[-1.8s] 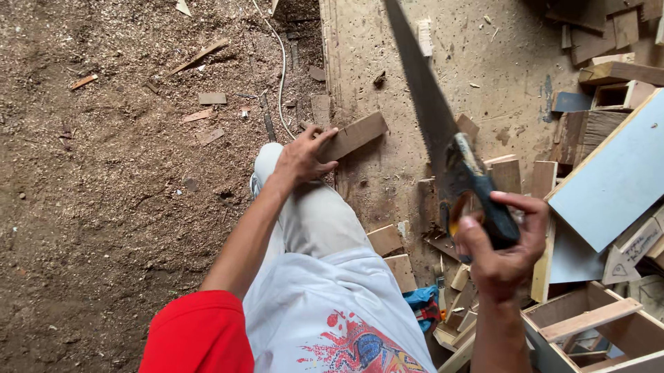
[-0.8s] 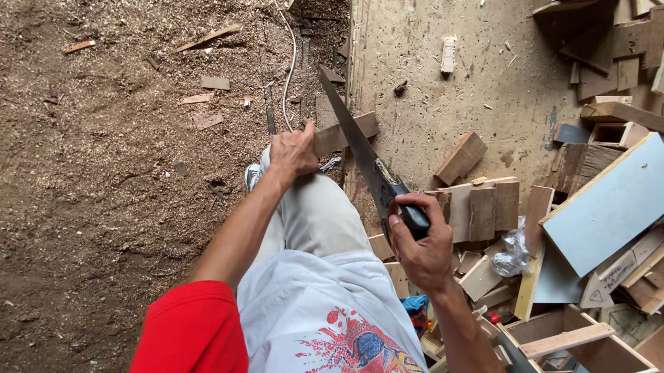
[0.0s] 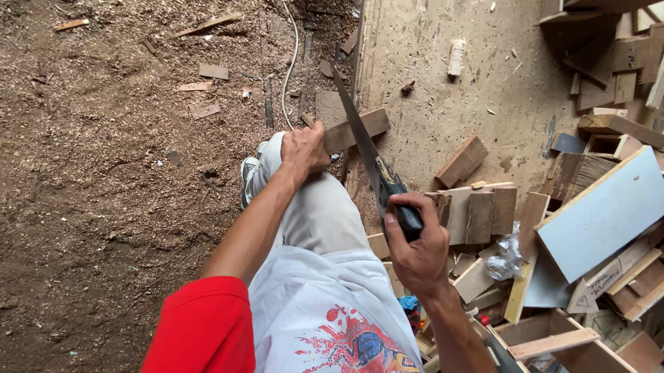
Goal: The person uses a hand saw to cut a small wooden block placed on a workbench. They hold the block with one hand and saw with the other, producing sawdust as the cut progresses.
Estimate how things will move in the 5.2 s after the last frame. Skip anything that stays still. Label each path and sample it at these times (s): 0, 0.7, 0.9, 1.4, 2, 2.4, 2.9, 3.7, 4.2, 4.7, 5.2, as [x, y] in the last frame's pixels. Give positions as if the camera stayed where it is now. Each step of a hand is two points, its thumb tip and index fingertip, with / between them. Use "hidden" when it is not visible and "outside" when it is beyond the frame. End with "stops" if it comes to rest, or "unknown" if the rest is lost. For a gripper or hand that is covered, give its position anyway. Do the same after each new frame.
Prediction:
hand saw with black handle: [373, 164] [369, 161] [377, 179] [368, 138] [356, 131] [358, 124] [370, 139] [341, 127] [349, 126] [362, 137] [373, 141]
left hand: [313, 151]/[309, 134] [313, 149]/[310, 135] [313, 146]/[311, 131] [314, 143]/[318, 125] [319, 140]/[318, 133] [317, 145]/[318, 132] [323, 163]/[320, 157] [321, 133]/[320, 131] [322, 135]/[318, 130] [312, 136]/[314, 123] [308, 134]/[312, 117]
right hand: [389, 214]/[396, 198] [387, 210]/[394, 196] [401, 238]/[411, 219] [387, 186]/[394, 169] [379, 153]/[384, 138] [378, 153]/[383, 142] [386, 183]/[391, 172] [366, 180]/[372, 166] [367, 179]/[374, 166] [370, 168]/[379, 155] [390, 171]/[401, 159]

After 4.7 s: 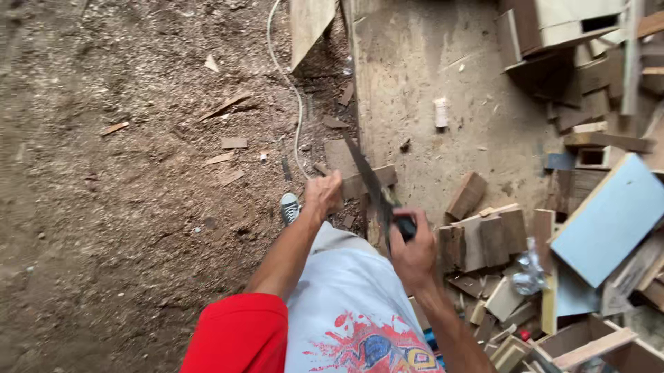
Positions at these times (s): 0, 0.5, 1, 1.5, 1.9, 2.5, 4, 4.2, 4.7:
hand saw with black handle: [379, 197] [388, 199] [386, 198] [368, 170] [362, 175] [372, 179] [369, 173] [368, 164] [372, 179]
flat rectangular wooden block: [360, 183] [357, 179] [356, 180] [352, 174] [356, 177] [358, 180] [350, 167] [350, 169] [354, 177]
left hand: [330, 191]/[329, 180] [326, 190]/[327, 176] [328, 189]/[324, 177] [324, 186]/[321, 176] [332, 194]/[328, 179] [329, 190]/[328, 181] [324, 177]/[319, 174] [331, 180]/[328, 169] [325, 189]/[324, 172]
right hand: [390, 220]/[395, 208] [407, 221]/[413, 209] [396, 208]/[403, 194] [374, 188]/[377, 176] [372, 206]/[378, 190] [389, 192]/[397, 185] [390, 186]/[397, 177] [382, 185]/[392, 171] [390, 191]/[403, 176]

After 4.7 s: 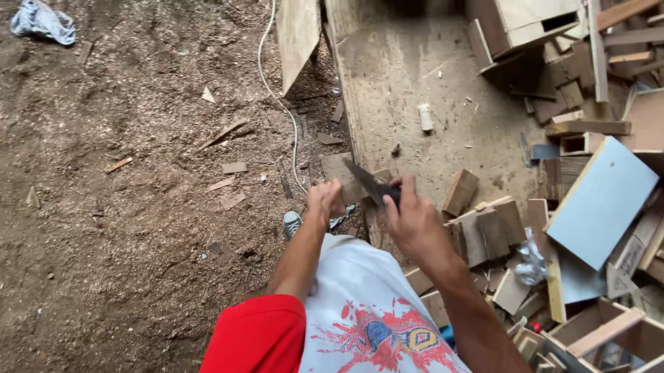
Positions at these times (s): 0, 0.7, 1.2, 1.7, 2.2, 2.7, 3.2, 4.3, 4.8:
hand saw with black handle: [370, 184] [382, 192] [379, 192] [366, 185] [369, 189] [380, 207] [411, 197] [361, 180] [371, 190]
left hand: [329, 204]/[327, 188] [333, 202]/[329, 187] [335, 202]/[330, 189] [333, 203]/[328, 190] [336, 203]/[326, 188] [330, 197]/[327, 190] [331, 200]/[328, 186] [348, 203]/[331, 182] [338, 195]/[332, 195]
right hand: [388, 194]/[398, 179] [400, 196]/[408, 184] [393, 188]/[404, 179] [380, 195]/[392, 183] [385, 200]/[394, 193] [398, 233]/[410, 218] [425, 189]/[437, 175] [378, 179]/[386, 170] [388, 191]/[398, 180]

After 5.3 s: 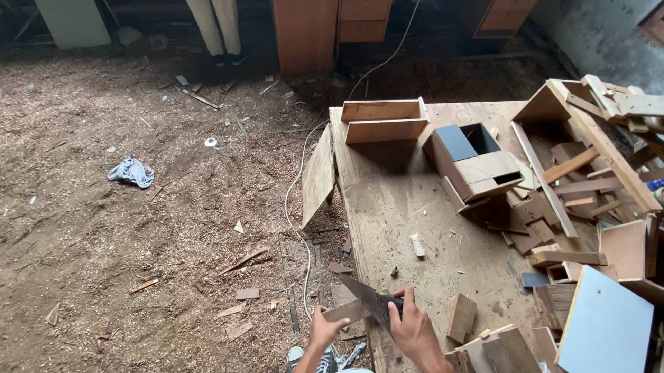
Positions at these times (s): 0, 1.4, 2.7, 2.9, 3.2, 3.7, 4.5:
hand saw with black handle: [373, 300] [369, 288] [364, 284] [366, 280] [366, 284] [385, 298] [386, 292]
flat rectangular wooden block: [351, 312] [363, 306] [361, 301] [364, 301] [364, 301] [367, 305] [359, 303]
left hand: [347, 317]/[330, 310] [351, 304]/[340, 307] [352, 303]/[340, 305] [350, 302]/[341, 306] [350, 301]/[342, 306] [356, 300]/[342, 300] [350, 300]/[342, 304]
right hand: [392, 300]/[397, 296] [387, 295]/[395, 286] [379, 294]/[387, 289] [379, 276]/[385, 274] [376, 286]/[384, 277] [396, 287]/[405, 280] [409, 288]/[416, 285]

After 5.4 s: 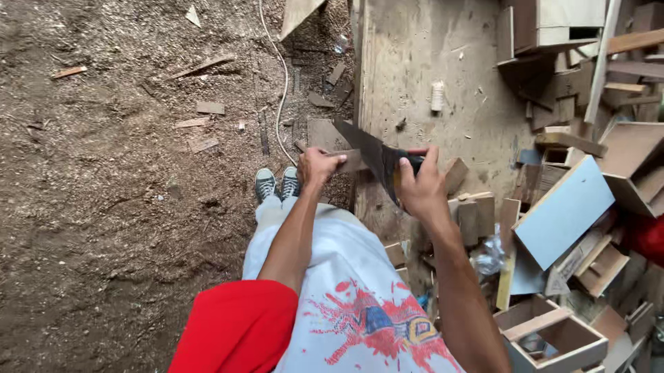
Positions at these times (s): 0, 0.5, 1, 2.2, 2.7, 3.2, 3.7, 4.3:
hand saw with black handle: [378, 157] [387, 161] [404, 182] [398, 174] [406, 178] [397, 155] [412, 159] [422, 162]
right hand: [401, 160]/[415, 152] [404, 170]/[418, 166] [435, 187]/[447, 181] [418, 169]/[434, 162] [432, 172]/[443, 165] [425, 148]/[437, 142] [436, 146]/[446, 139] [445, 148]/[456, 142]

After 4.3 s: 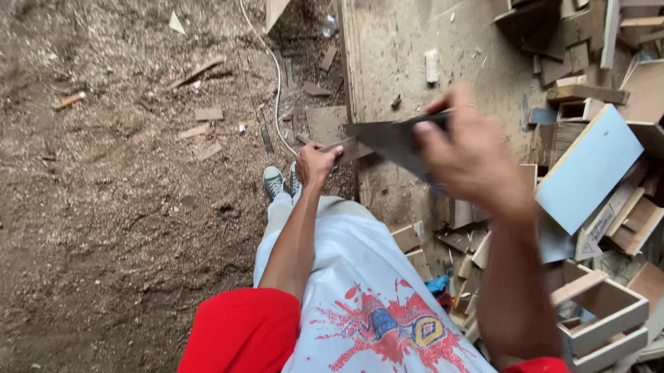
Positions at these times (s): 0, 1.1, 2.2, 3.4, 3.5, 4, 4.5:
hand saw with black handle: [405, 144] [366, 136] [419, 140] [377, 138] [406, 143] [406, 139] [389, 140]
right hand: [426, 125]/[438, 117] [380, 134]/[393, 126] [440, 126]/[450, 119] [399, 131]/[409, 124] [437, 129]/[444, 127] [432, 120]/[444, 113] [407, 122]/[421, 110]

